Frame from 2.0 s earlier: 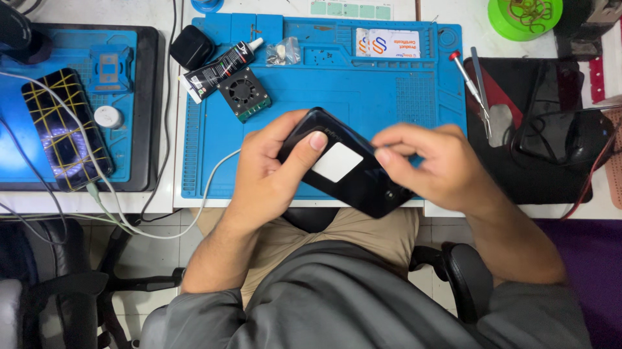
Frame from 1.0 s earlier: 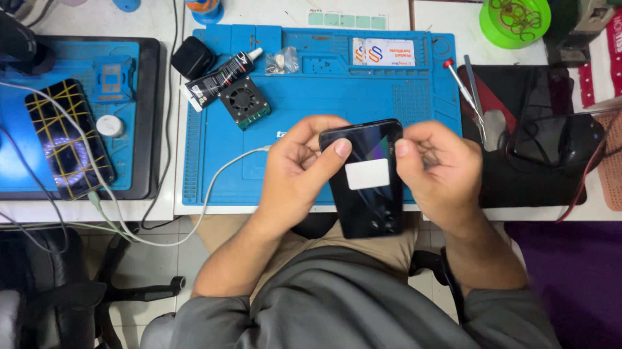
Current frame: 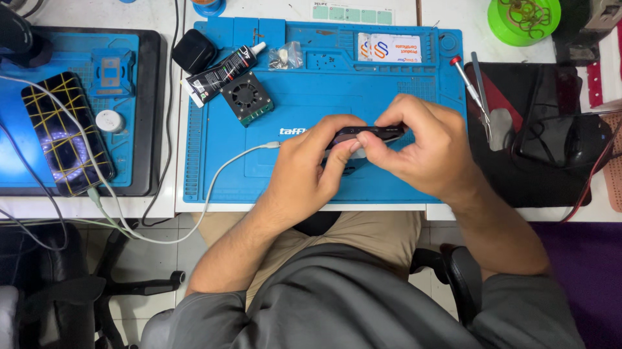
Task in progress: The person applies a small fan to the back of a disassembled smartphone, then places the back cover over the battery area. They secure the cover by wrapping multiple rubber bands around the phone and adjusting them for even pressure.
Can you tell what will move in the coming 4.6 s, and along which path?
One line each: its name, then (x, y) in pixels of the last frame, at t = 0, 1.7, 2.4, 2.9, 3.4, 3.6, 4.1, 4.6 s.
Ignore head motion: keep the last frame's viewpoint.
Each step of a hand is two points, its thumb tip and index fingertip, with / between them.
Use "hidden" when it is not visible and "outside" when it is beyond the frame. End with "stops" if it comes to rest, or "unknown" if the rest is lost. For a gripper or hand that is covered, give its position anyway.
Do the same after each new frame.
black smartphone: (367, 136) (316, 116) (337, 112) (356, 150) (393, 108) (395, 108) (401, 72) (399, 76)
white charging cable: (219, 170) (219, 170) (219, 170) (219, 170) (211, 183) (212, 222) (245, 213) (246, 216)
left hand: (356, 144)/(358, 124) (289, 160)/(313, 114) (290, 131)/(338, 111) (323, 121)/(360, 130) (280, 150)/(278, 137) (314, 157)/(312, 148) (360, 159)/(360, 147) (361, 158)/(349, 127)
right hand: (362, 136)/(386, 125) outside (450, 72)/(448, 53) (388, 170)/(357, 122) (374, 160)/(402, 94) (395, 132)/(387, 108) (399, 102)/(415, 67) (386, 119)/(418, 76)

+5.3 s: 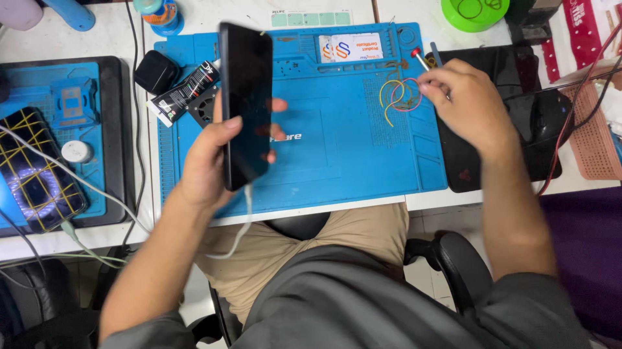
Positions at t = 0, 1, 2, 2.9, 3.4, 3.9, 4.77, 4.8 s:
black smartphone: (246, 105) (270, 76) (312, 109) (330, 104) (375, 165) (348, 104) (290, 116) (294, 134)
white charging cable: (243, 233) (224, 213) (250, 212) (229, 206) (215, 202) (214, 205) (212, 210) (210, 212)
pink rubber band: (406, 95) (442, 78) (341, 144) (300, 131) (335, 148) (314, 127) (300, 140) (301, 150)
left hand: (237, 119)/(261, 82) (240, 105)/(281, 75) (269, 137)/(316, 115) (313, 168)/(277, 97) (332, 208)/(334, 143) (315, 171)/(282, 97) (224, 179)/(279, 124) (228, 187)/(282, 138)
right hand: (422, 88)/(420, 77) (448, 53)/(448, 48) (398, 70)/(338, 76) (334, 151)/(325, 142) (317, 66)/(317, 79) (350, 116)/(346, 113) (481, 116)/(382, 105) (477, 101)/(373, 97)

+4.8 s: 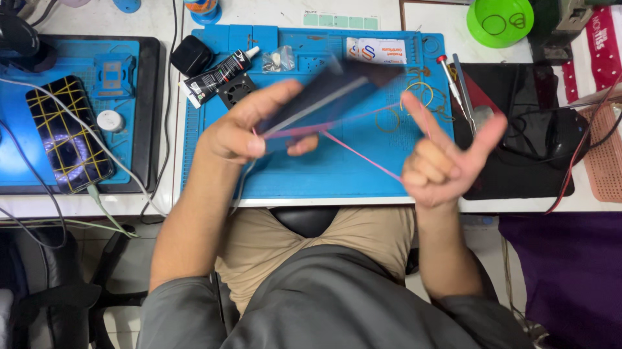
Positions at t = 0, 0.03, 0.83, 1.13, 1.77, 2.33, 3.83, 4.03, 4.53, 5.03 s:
black smartphone: (328, 100) (330, 117) (319, 75) (336, 91) (328, 82) (332, 106) (336, 106) (336, 100) (329, 139) (303, 89)
white charging cable: (241, 184) (239, 186) hidden hidden hidden hidden (275, 191) hidden hidden hidden
pink rubber band: (326, 132) (325, 141) (316, 106) (323, 126) (334, 131) (326, 126) (335, 134) (337, 136) (334, 140) (303, 92)
left hand: (263, 151)/(316, 108) (265, 158)/(317, 121) (311, 132)/(299, 66) (321, 148)/(316, 86) (280, 157)/(327, 102) (311, 154)/(313, 72) (318, 173)/(338, 90) (305, 177)/(340, 95) (298, 178)/(327, 109) (295, 136)/(282, 60)
right hand: (501, 123)/(409, 104) (498, 109)/(401, 97) (377, 138)/(375, 147) (371, 164)/(366, 155) (531, 180)/(439, 147) (350, 163)/(332, 129) (520, 230)/(443, 221) (538, 184)/(443, 148) (397, 128)/(368, 117) (366, 128)/(373, 97)

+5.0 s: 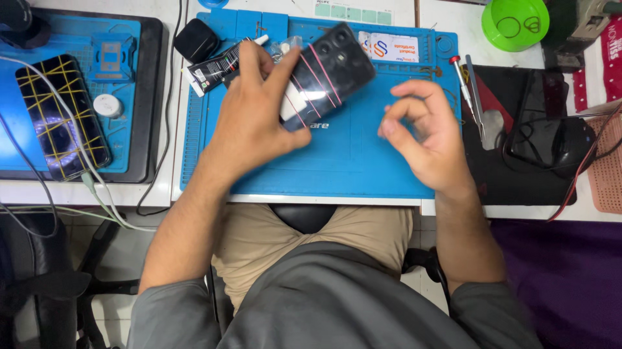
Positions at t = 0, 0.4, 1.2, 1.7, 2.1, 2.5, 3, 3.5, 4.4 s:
black smartphone: (316, 80) (335, 130) (332, 145) (322, 59) (330, 41) (331, 53) (349, 84) (362, 109) (367, 104)
white charging cable: hidden (207, 165) (217, 169) (260, 169) (266, 172) (269, 178) (262, 185) (264, 190) (245, 214)
pink rubber band: (316, 82) (340, 133) (342, 145) (323, 60) (329, 47) (330, 58) (345, 96) (357, 119) (367, 106)
yellow-tan rubber band: (403, 120) (403, 120) (403, 120) (403, 120) (403, 120) (403, 120) (431, 107) (420, 110) (410, 91)
snapped brown rubber band: (453, 113) (453, 113) (453, 113) (453, 113) (472, 112) hidden hidden hidden hidden
left hand: (304, 129)/(296, 45) (316, 167)/(342, 90) (315, 178)/(341, 105) (325, 88)/(326, 8) (329, 21)/(352, 0) (313, 24)/(357, 29) (336, 65)/(378, 64) (352, 95)/(395, 86) (379, 128)/(385, 79)
right hand: (381, 126)/(391, 93) (359, 160)/(357, 89) (351, 174)/(363, 97) (464, 121)/(468, 106) (479, 106)/(480, 99) (426, 131)/(423, 115) (440, 86)/(439, 77) (459, 80)/(434, 50) (462, 122)/(459, 75)

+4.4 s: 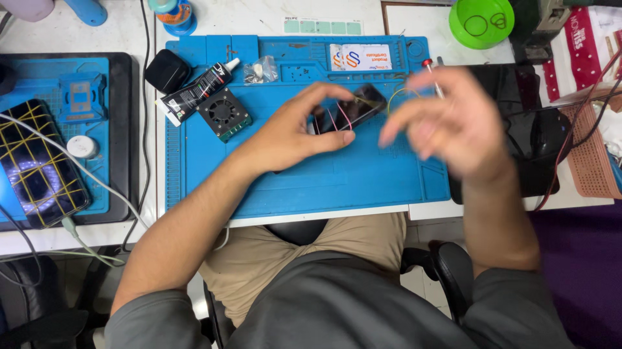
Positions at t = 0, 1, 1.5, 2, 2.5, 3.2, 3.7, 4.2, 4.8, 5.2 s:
black smartphone: (335, 116) (346, 114) (333, 144) (319, 130) (318, 122) (319, 124) (321, 143) (326, 124) (279, 51) (269, 54)
white charging cable: (226, 238) hidden hidden (194, 176) (195, 176) (196, 175) (199, 171) (210, 180) (302, 180) (302, 173)
pink rubber band: (335, 118) (336, 126) (319, 159) (321, 135) (318, 119) (324, 136) (337, 143) (338, 128) (282, 52) (273, 55)
yellow-tan rubber band: (369, 103) (371, 135) (374, 157) (355, 120) (359, 128) (360, 102) (373, 140) (369, 122) (259, 6) (243, 15)
left hand: (349, 139)/(350, 91) (361, 160)/(334, 64) (322, 177)/(339, 89) (327, 168)/(336, 99) (332, 147)/(334, 97) (325, 160)/(346, 126) (330, 183)/(360, 152) (336, 161)/(347, 84) (296, 27)/(244, 4) (277, 24)/(231, 18)
right hand: (423, 127)/(414, 83) (451, 286)/(405, 240) (556, 199)/(498, 221) (388, 166)/(373, 155) (501, 183)/(439, 187) (375, 156)/(375, 103) (382, 106)/(365, 94) (394, 151)/(396, 85) (406, 76)/(401, 63) (406, 65)/(407, 60)

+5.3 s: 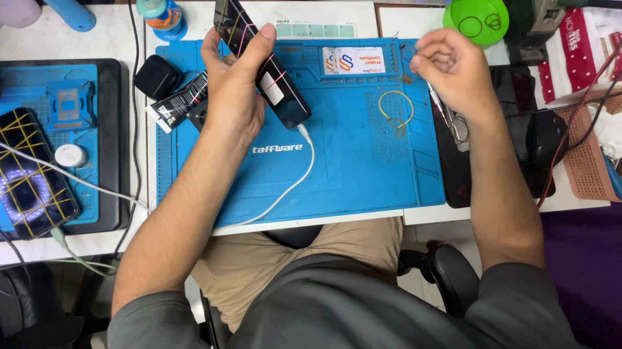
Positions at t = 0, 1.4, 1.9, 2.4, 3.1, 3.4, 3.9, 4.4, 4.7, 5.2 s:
black smartphone: (262, 61) (331, 73) (332, 113) (329, 100) (321, 116) (322, 133) (321, 89) (319, 106) (311, 98) (324, 159)
white charging cable: (296, 184) (251, 201) stops
pink rubber band: (266, 63) (328, 75) (332, 117) (327, 114) (310, 135) (305, 148) (314, 100) (296, 141) (298, 121) (326, 154)
yellow-tan rubber band: (233, 24) (282, 47) hidden hidden (286, 162) (271, 165) (274, 164) (276, 163) (276, 156) hidden
brown rubber band: (416, 72) hidden hidden hidden hidden (389, 84) (353, 110) (357, 128) (360, 126) (350, 160)
left hand: (267, 33)/(222, 27) (312, 55)/outside (329, 152)/(358, 82) (344, 138)/(346, 81) (304, 96)/(350, 80) (328, 121)/(356, 108) (340, 130)/(319, 44) (329, 105)/(322, 44) (313, 84)/(319, 43) (335, 190)/(354, 130)
right hand: (415, 59)/(415, 50) (368, 95)/(353, 83) (374, 110)/(358, 105) (429, 57)/(366, 77) (418, 62)/(382, 55) (455, 58)/(414, 50) (387, 112)/(385, 101) (466, 261)/(423, 224) (476, 271)/(438, 224) (448, 127)/(372, 113)

